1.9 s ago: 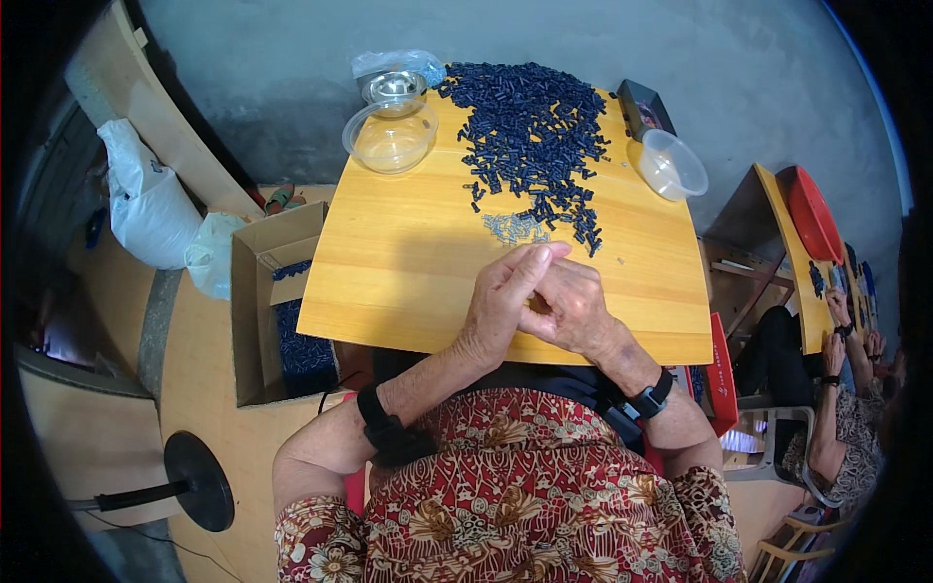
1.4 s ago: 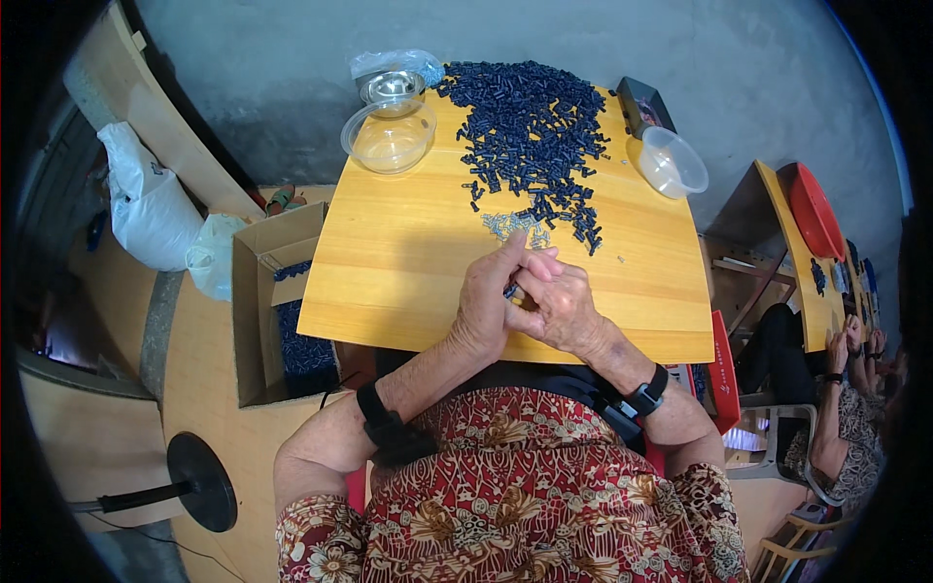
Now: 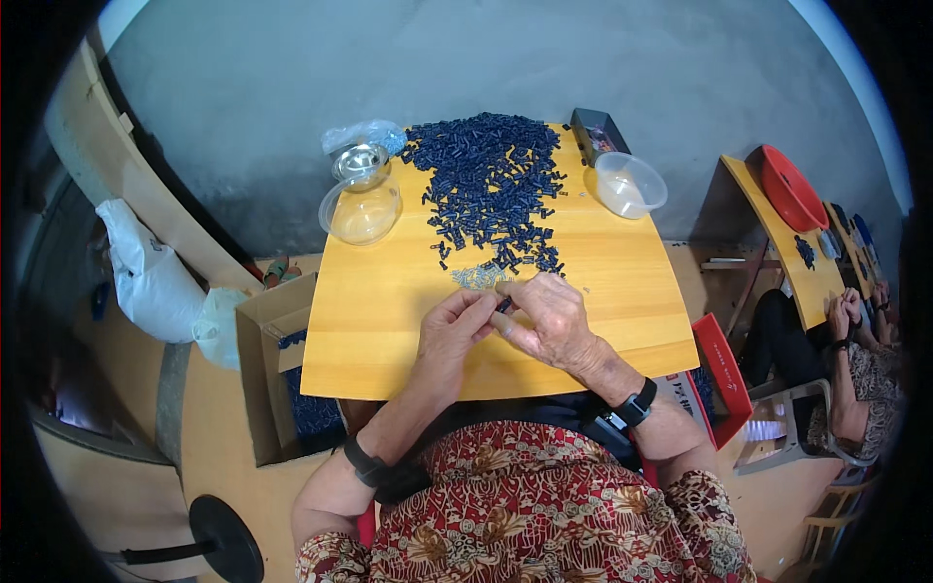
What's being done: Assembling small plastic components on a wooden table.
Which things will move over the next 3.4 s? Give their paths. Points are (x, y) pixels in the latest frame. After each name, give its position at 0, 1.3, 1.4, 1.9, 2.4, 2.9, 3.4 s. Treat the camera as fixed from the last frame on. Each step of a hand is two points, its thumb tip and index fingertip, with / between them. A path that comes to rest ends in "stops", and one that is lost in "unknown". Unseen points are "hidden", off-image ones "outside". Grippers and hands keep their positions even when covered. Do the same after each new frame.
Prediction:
small dark blue plastic piece: (504, 303) (364, 294) (355, 294) (345, 295) (296, 310) hidden hidden
left hand: (488, 298)/(498, 299) (357, 297)/(361, 276) (347, 298)/(349, 277) (341, 305)/(339, 279) (295, 321)/(290, 294) (254, 347)/(247, 335) (350, 303)/(354, 284)

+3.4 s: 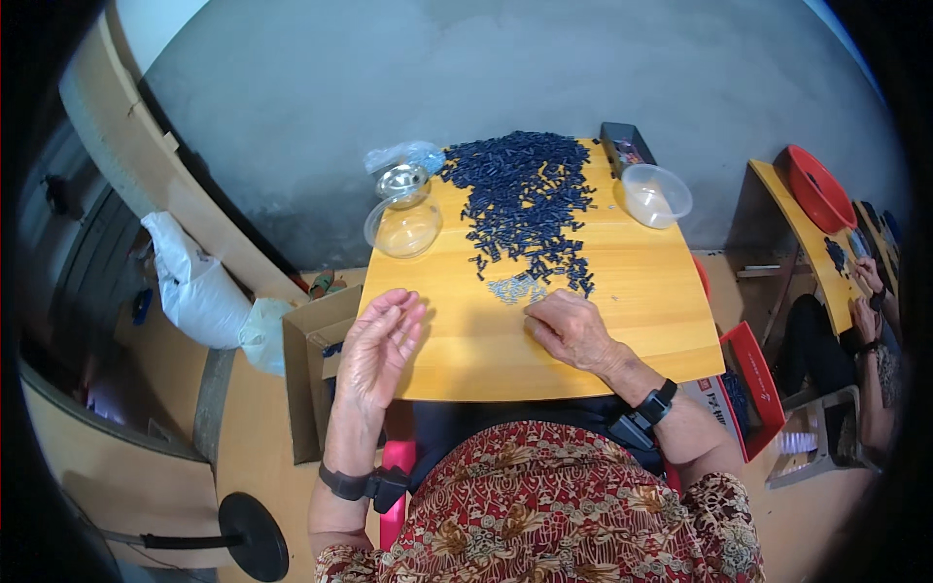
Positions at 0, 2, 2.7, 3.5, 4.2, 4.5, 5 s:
left hand: (393, 311)/(397, 294) (459, 319)/(465, 312) (460, 319)/(465, 313) (464, 318)/(471, 312) stops
right hand: (535, 324)/(535, 314) (528, 327)/(537, 326) (527, 327)/(536, 325) (598, 263)/(595, 260) (584, 292)/(586, 286) (598, 278)/(597, 276) (604, 290)/(606, 289)

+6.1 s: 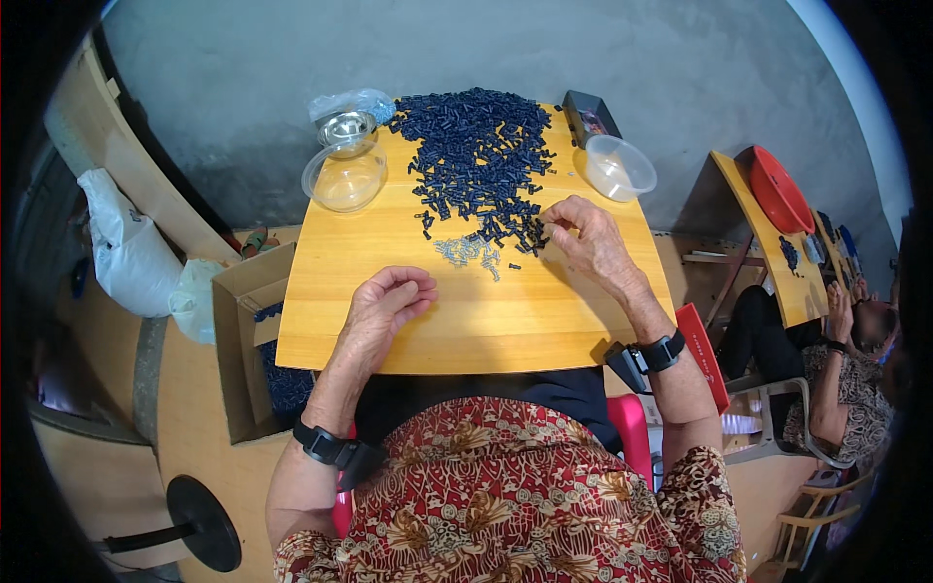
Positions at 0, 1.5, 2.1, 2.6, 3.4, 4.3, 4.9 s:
small dark blue plastic piece: hidden hidden hidden hidden (513, 243) (487, 288) (485, 296)
left hand: (415, 284)/(424, 276) (415, 283)/(423, 276) (416, 285)/(424, 278) (435, 293)/(444, 285) (430, 289)/(438, 282) (472, 288)/(482, 285) (476, 295)/(486, 293)
right hand: (553, 230)/(552, 226) (536, 242)/(536, 238) (531, 243)/(534, 240) (533, 239)/(534, 239) (521, 243)/(525, 242) (504, 297)/(508, 280) (494, 309)/(495, 292)

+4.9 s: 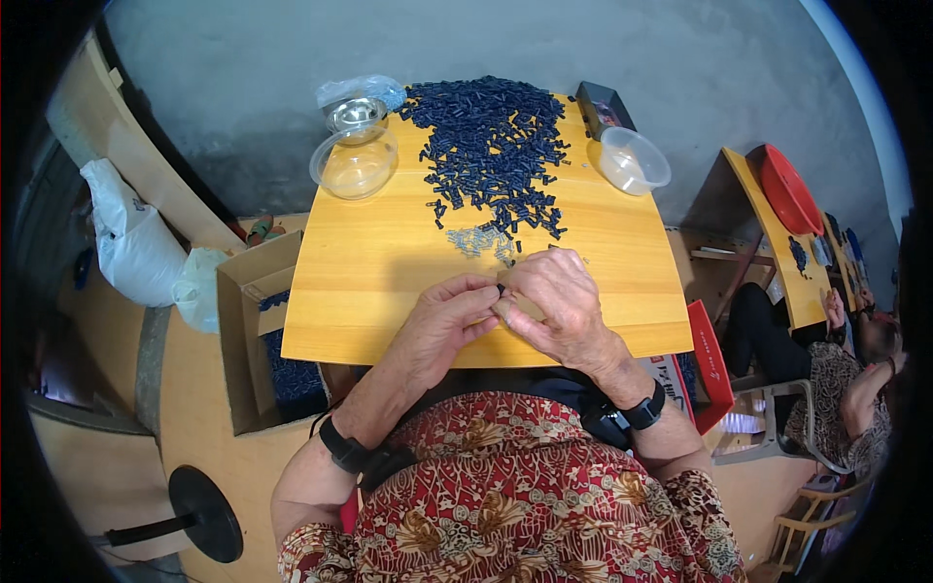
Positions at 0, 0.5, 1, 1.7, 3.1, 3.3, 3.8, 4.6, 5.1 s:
small dark blue plastic piece: (500, 289) (497, 287) (493, 291) (501, 303) (482, 281) stops
tiny metal spring: hidden hidden hidden hidden hidden hidden (547, 251) (521, 268) (500, 281)
left hand: (491, 287)/(500, 285) (490, 291)/(494, 280) (492, 295)/(485, 259) (496, 303)/(489, 265) (478, 287)/(481, 280) (480, 287)/(481, 281) (480, 286)/(482, 280) (489, 285)/(490, 275) (489, 284)/(487, 273)
right hand: (509, 301)/(511, 285) (515, 296)/(516, 286) (511, 300)/(514, 290) (504, 318)/(507, 301) (572, 245)/(572, 243) (563, 251)/(565, 249) (556, 254)/(561, 252) (511, 293)/(513, 284) (513, 293)/(514, 280)

